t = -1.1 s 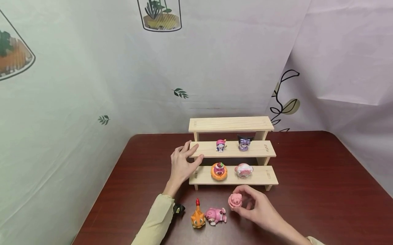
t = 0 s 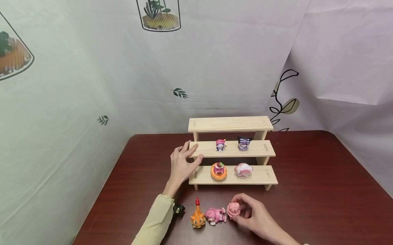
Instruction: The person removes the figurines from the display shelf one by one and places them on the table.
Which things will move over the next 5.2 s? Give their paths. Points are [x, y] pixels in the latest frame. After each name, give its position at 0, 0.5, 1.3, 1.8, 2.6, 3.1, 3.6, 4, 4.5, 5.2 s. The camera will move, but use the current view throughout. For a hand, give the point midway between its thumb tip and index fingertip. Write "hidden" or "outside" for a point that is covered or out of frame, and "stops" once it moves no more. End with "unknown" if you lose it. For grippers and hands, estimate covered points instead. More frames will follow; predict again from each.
right hand: [230, 214] [230, 216] [229, 218] [231, 218] [254, 180] [254, 157] [251, 146] [248, 144] [245, 143] [242, 143]

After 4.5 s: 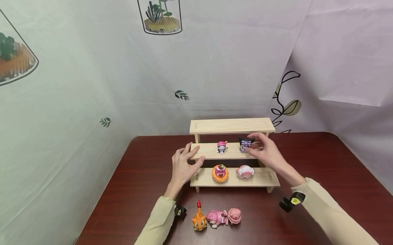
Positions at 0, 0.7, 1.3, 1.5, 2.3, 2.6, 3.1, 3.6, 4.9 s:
black and purple Kuromi figurine: [246, 145] [246, 145] [246, 145] [246, 145] [249, 149] [250, 152] [251, 158] [254, 164] [256, 186]
right hand: [246, 145] [244, 145] [243, 146] [243, 146] [246, 151] [247, 153] [248, 159] [250, 167] [252, 190]

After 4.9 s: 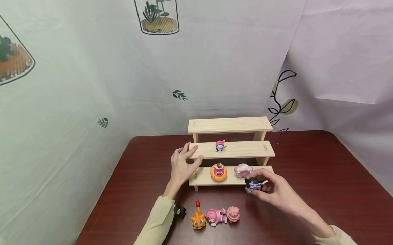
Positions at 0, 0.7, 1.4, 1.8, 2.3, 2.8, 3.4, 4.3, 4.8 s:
black and purple Kuromi figurine: [254, 184] [253, 194] [252, 202] [252, 206] [251, 210] [250, 212] stops
right hand: [250, 188] [250, 198] [248, 205] [248, 210] [248, 215] [247, 217] [246, 218] [247, 219] [254, 209]

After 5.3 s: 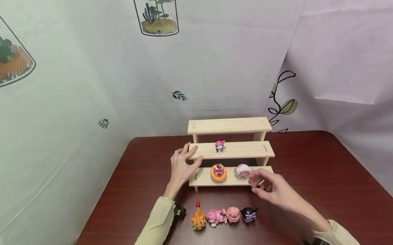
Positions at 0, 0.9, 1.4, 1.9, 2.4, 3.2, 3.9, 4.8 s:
right hand: [249, 186] [234, 153] [228, 148] [224, 147] [220, 147] [217, 147] [216, 147] [223, 149]

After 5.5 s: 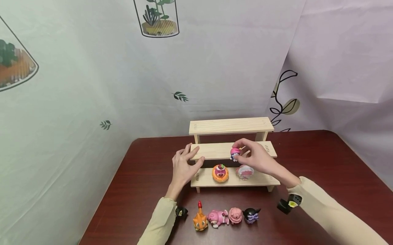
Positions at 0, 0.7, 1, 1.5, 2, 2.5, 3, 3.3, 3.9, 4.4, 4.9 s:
small figurine with hot pink hat: [235, 154] [243, 160] [245, 163] [252, 169] [258, 178] [263, 184] [266, 190] [267, 194] [267, 200] [267, 205] [266, 209]
right hand: [232, 155] [240, 161] [243, 165] [248, 171] [255, 180] [260, 187] [264, 194] [265, 197] [265, 204] [265, 208] [265, 213]

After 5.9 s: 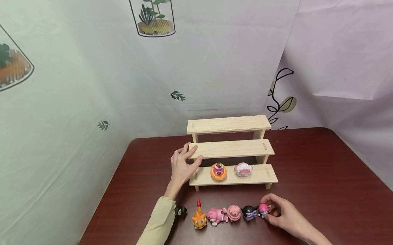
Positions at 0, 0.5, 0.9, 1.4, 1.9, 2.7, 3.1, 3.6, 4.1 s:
right hand: [263, 214] [262, 215] [265, 213] [266, 193] [255, 178] [243, 172] stops

